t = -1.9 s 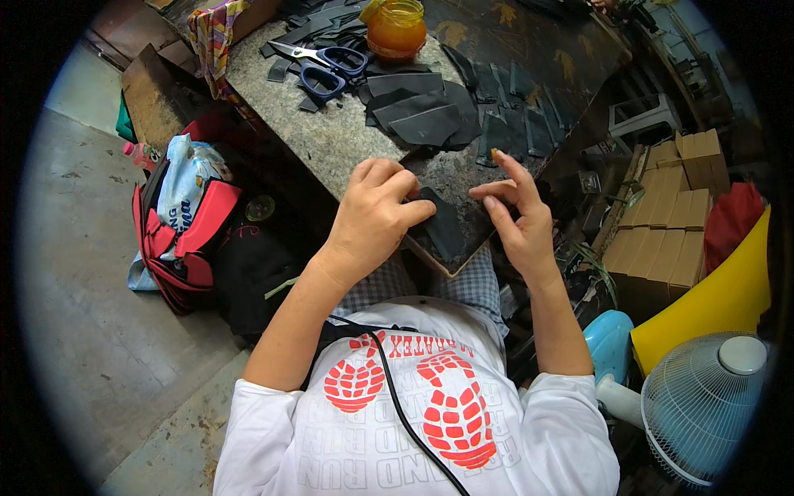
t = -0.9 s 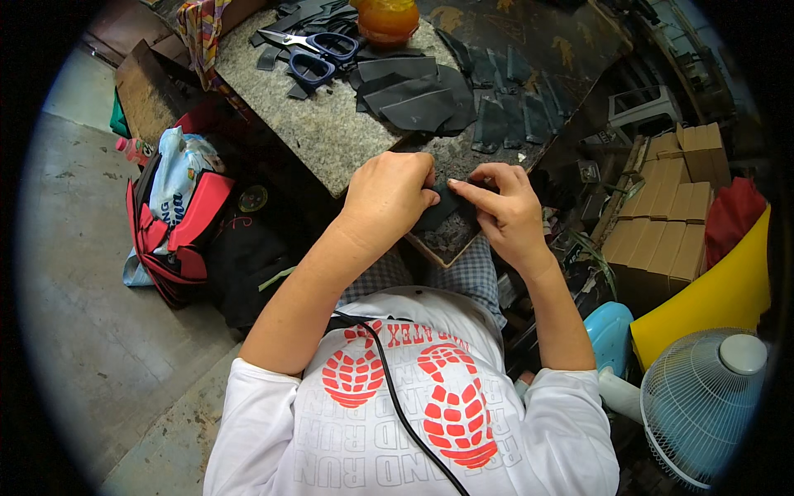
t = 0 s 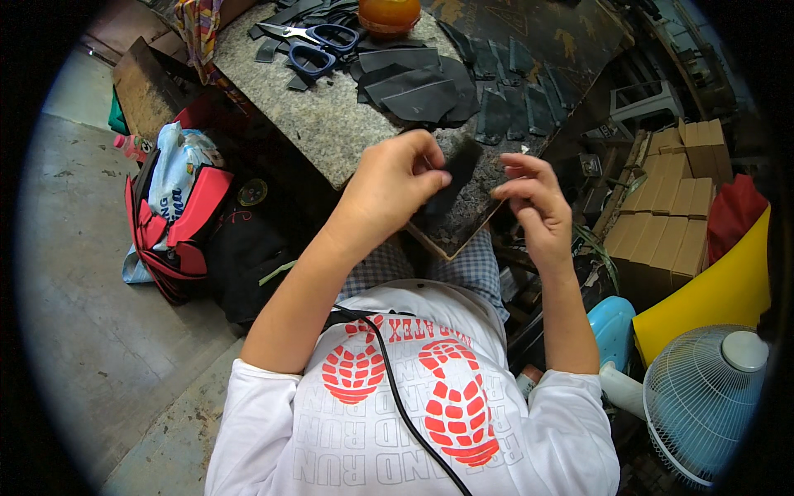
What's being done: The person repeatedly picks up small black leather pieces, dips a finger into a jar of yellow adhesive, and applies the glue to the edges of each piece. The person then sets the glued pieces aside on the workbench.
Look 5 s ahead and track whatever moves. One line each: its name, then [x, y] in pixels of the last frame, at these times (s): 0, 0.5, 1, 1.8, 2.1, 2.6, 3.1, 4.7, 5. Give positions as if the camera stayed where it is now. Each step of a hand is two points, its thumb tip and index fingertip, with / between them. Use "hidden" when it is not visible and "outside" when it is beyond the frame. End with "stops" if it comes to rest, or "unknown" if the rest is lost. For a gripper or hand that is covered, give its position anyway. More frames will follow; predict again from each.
black leather piece: [452, 177] [442, 168] [444, 160] [515, 109] stops
black leather piece: [419, 102] [419, 102] [419, 102] [419, 102] [408, 97] [392, 127] [443, 189] [441, 176] [441, 169]
left hand: [442, 181]/[433, 169] [433, 161]/[420, 152] [437, 165]/[423, 157] [399, 110]/[394, 89] [396, 111]/[394, 95] [392, 104]/[383, 96] [435, 179]/[434, 160] [426, 165]/[415, 159] [426, 163]/[416, 158]
right hand: [515, 207]/[497, 191] [450, 217]/[459, 174] [479, 193]/[483, 155] [513, 79]/[491, 39] outside outside [470, 170]/[466, 123] [473, 216]/[465, 185] [447, 228]/[451, 189]

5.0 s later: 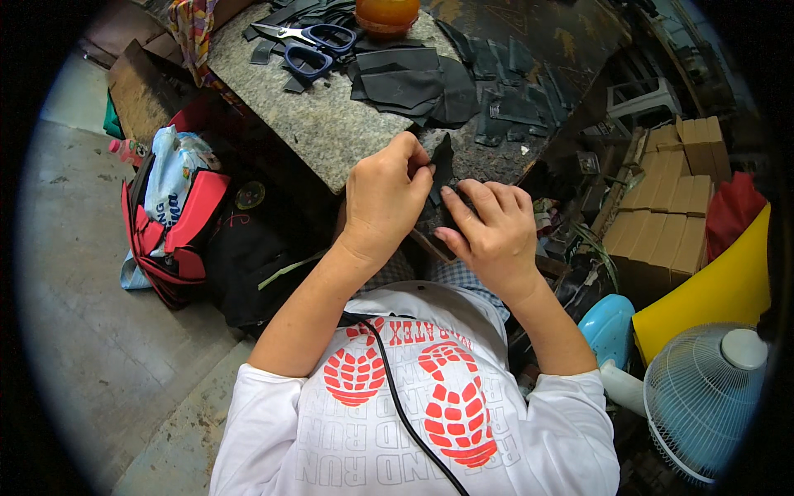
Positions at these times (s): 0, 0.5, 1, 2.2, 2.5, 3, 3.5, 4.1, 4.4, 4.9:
black leather piece: [440, 171] [448, 171] [560, 86] hidden hidden hidden hidden hidden hidden hidden
black leather piece: [403, 88] [403, 88] [403, 88] [402, 83] [400, 101] [428, 145] [429, 179] [418, 196] [417, 210] [412, 210]
black leather piece: hidden hidden hidden hidden [406, 85] [448, 137] [463, 156] [471, 146] stops
left hand: [426, 166]/[416, 161] [431, 171]/[422, 166] [399, 132]/[397, 120] [390, 103]/[389, 71] [388, 102]/[395, 81] [419, 144]/[432, 128] [416, 178]/[412, 129] [423, 186]/[425, 171] [424, 198]/[430, 184] [422, 189]/[427, 179]
right hand: [447, 230]/[451, 192] [472, 201]/[477, 163] [570, 89]/[576, 55] outside outside [488, 125]/[496, 80] [473, 165]/[487, 111] [453, 176]/[445, 135] [458, 182]/[436, 163] [476, 208]/[457, 197]

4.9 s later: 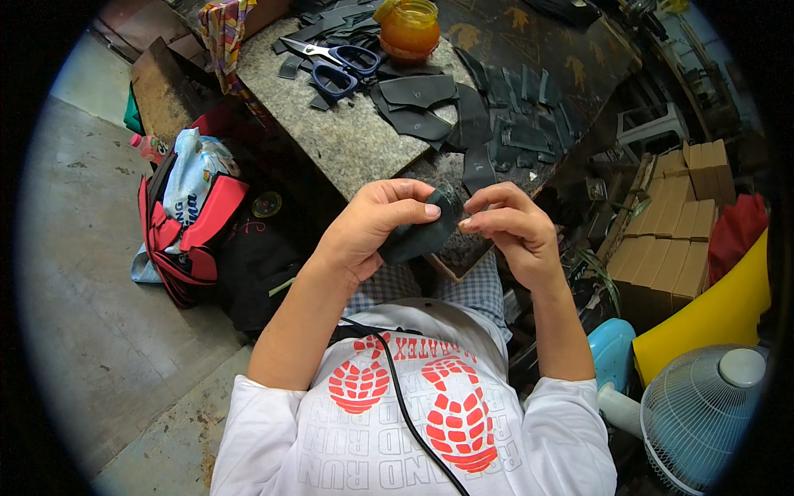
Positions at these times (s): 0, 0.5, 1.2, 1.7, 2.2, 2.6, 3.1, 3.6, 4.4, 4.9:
black leather piece: [424, 228] [433, 189] [425, 179] [465, 207] [584, 95] [571, 94] stops
black leather piece: [478, 167] [478, 167] [478, 167] [478, 167] [478, 167] [478, 167] [478, 167] [478, 167] [483, 180] [437, 213]
left hand: [435, 209]/[441, 200] [447, 196]/[443, 173] [433, 184]/[429, 165] [462, 215]/[460, 193] [398, 159]/[403, 136] [402, 158]/[401, 133] [400, 157]/[397, 134] [400, 156]/[396, 135] [407, 171]/[409, 156] [439, 194]/[445, 185]
right hand: [485, 229]/[468, 218] [477, 227]/[482, 179] [471, 244]/[450, 216] [490, 216]/[504, 157] [586, 96]/[597, 78] [556, 70]/[554, 54] [450, 9]/[424, 8] [457, 1]/outside [487, 207]/[499, 158] [470, 228]/[481, 174]

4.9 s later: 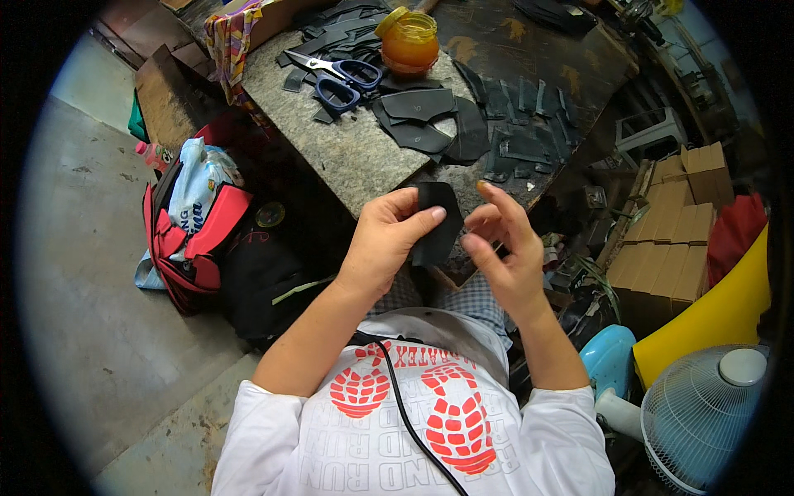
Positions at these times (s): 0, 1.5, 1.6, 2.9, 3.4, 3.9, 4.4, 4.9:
black leather piece: [437, 223] [437, 207] [439, 204] [442, 196] [591, 109] hidden hidden hidden
left hand: [439, 205]/[445, 197] [429, 195]/[431, 179] [434, 191]/[431, 173] [448, 211]/[443, 186] [407, 179]/[409, 158] [416, 131]/[420, 106] [413, 125]/[417, 94] [408, 123]/[417, 107]
right hand: [469, 238]/[479, 185] [472, 238]/[473, 187] [456, 244]/[474, 177] [483, 224]/[495, 177] [596, 112]/[607, 95] [531, 60]/[521, 43] [455, 21]/[425, 13] [522, 88]/[512, 50]

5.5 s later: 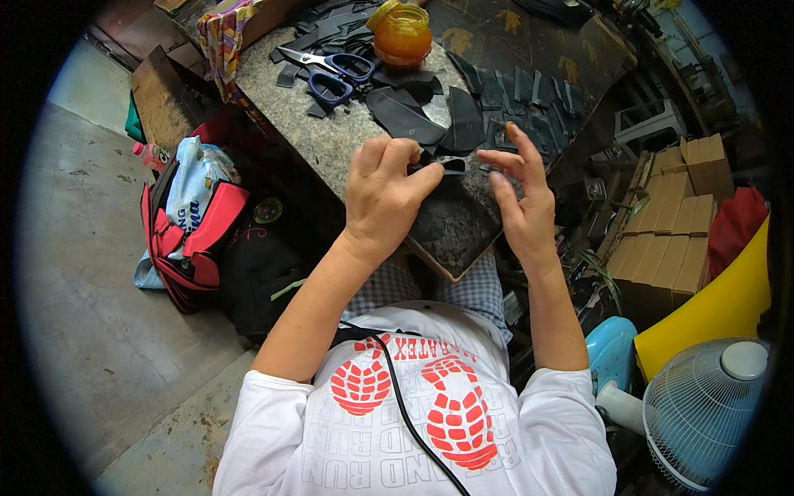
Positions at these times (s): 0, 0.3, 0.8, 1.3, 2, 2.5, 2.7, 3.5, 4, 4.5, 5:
black leather piece: [434, 166] [441, 185] [438, 212] [425, 224] [430, 229] [437, 204] [420, 194] [408, 177] [500, 191] [531, 97] hidden
left hand: [421, 180]/[427, 171] [428, 172]/[435, 166] [433, 198]/[440, 188] [429, 203]/[439, 196] [430, 207]/[435, 198] [434, 191]/[430, 180] [429, 196]/[421, 171] [418, 181]/[408, 160] [446, 218]/[445, 208] [420, 194]/[433, 179] [411, 149]/[415, 122]
right hand: [493, 172]/[513, 125] [489, 178]/[505, 127] [458, 196]/[481, 131] [465, 207]/[444, 182] [486, 222]/[461, 197] [458, 229]/[471, 168] [457, 225]/[460, 173] [457, 241]/[435, 217] [512, 197]/[532, 151] [543, 92]/[552, 65] [477, 43]/[455, 34]

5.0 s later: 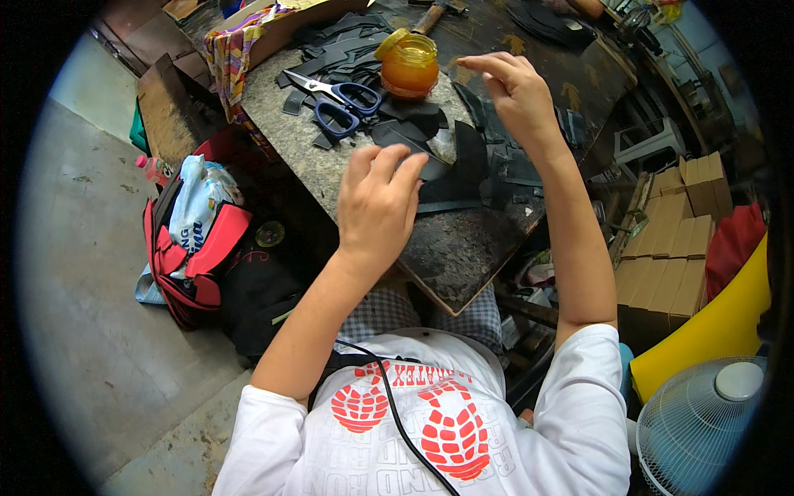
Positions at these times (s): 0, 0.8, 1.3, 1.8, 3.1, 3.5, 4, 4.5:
black leather piece: [419, 161] [419, 180] [393, 198] [437, 267] [415, 279] [428, 268] [429, 219] [421, 217]
left hand: [415, 185]/[420, 158] [406, 188]/[417, 166] [386, 194]/[396, 179] [430, 252]/[437, 240] [429, 260]/[438, 250] [432, 244]/[432, 235] [439, 224]/[433, 202] [431, 218]/[420, 197]
right hand: [484, 75]/[462, 65] [472, 61]/[452, 47] [472, 189]/[490, 132] [447, 246]/[460, 185] [480, 264]/[460, 262] [481, 265]/[472, 236] [466, 269]/[465, 227] [470, 269]/[451, 239]

